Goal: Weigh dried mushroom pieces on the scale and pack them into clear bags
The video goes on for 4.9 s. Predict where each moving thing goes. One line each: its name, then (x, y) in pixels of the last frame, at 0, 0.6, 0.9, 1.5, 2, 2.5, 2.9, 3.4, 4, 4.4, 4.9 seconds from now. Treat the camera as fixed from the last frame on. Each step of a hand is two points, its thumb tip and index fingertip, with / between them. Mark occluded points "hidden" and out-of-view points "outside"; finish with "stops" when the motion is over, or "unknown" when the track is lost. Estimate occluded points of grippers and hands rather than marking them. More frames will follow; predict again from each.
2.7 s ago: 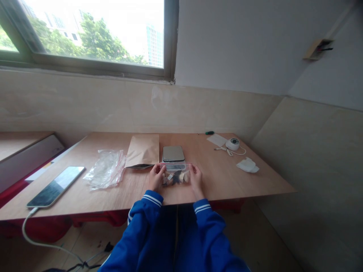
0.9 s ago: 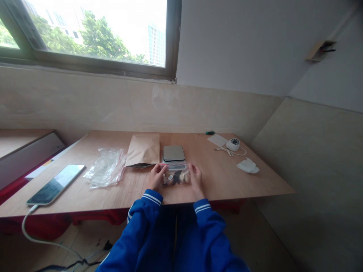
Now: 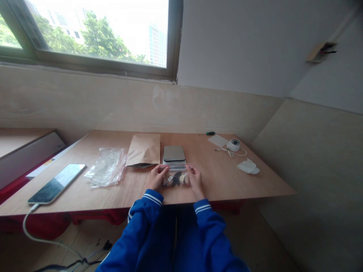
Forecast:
right hand: (187, 166)/(185, 167) (184, 167)/(183, 169) (183, 168)/(182, 168) (183, 168)/(183, 167) (182, 169)/(181, 169) (183, 169)/(182, 168) (181, 171)/(181, 170) stops

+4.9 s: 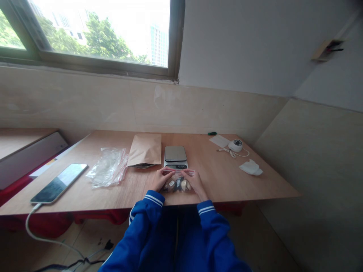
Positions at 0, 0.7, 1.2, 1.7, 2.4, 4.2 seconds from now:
right hand: (182, 172)/(181, 172) (182, 171)/(180, 171) (179, 174)/(180, 174) (179, 174)/(178, 173) (179, 174)/(179, 175) (197, 165)/(186, 170)

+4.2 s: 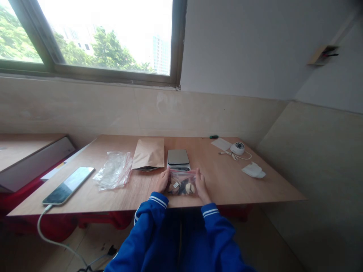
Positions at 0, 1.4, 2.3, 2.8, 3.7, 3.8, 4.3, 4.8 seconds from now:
clear zip bag filled with dried mushrooms: (183, 184) (205, 164) (203, 158) stops
right hand: (199, 168)/(189, 173) (201, 167)/(204, 162) stops

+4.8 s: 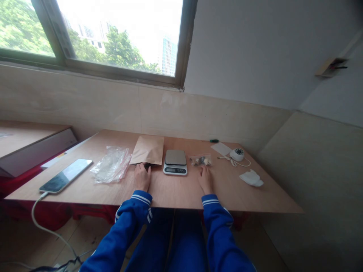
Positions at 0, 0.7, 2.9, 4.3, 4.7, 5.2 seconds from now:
dark round dried mushroom cap: (147, 165) (146, 166) (172, 153) (173, 157) stops
golden-tan dried mushroom piece: hidden hidden hidden (162, 165) (178, 158) (180, 160)
left hand: (149, 167)/(146, 164) (150, 167)/(150, 166) (174, 153)/(173, 152) (167, 166)/(164, 162) (181, 158)/(178, 154) (157, 168)/(157, 164)

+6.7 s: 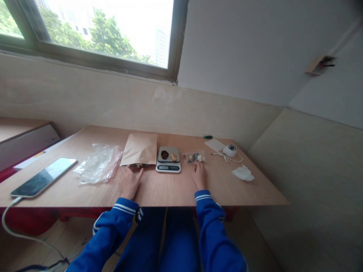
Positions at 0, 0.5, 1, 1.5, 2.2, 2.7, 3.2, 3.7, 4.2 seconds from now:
small pale dried mushroom piece: hidden hidden hidden (141, 165) (144, 169) (141, 168) (141, 169) (157, 157) (164, 154)
left hand: (142, 168)/(129, 166) (142, 164)/(138, 165) (138, 166)/(138, 168) (140, 169)/(139, 172) (143, 175)/(140, 179) (144, 171)/(138, 168) (144, 171)/(140, 171) (159, 161)/(158, 158) (164, 157)/(162, 152)

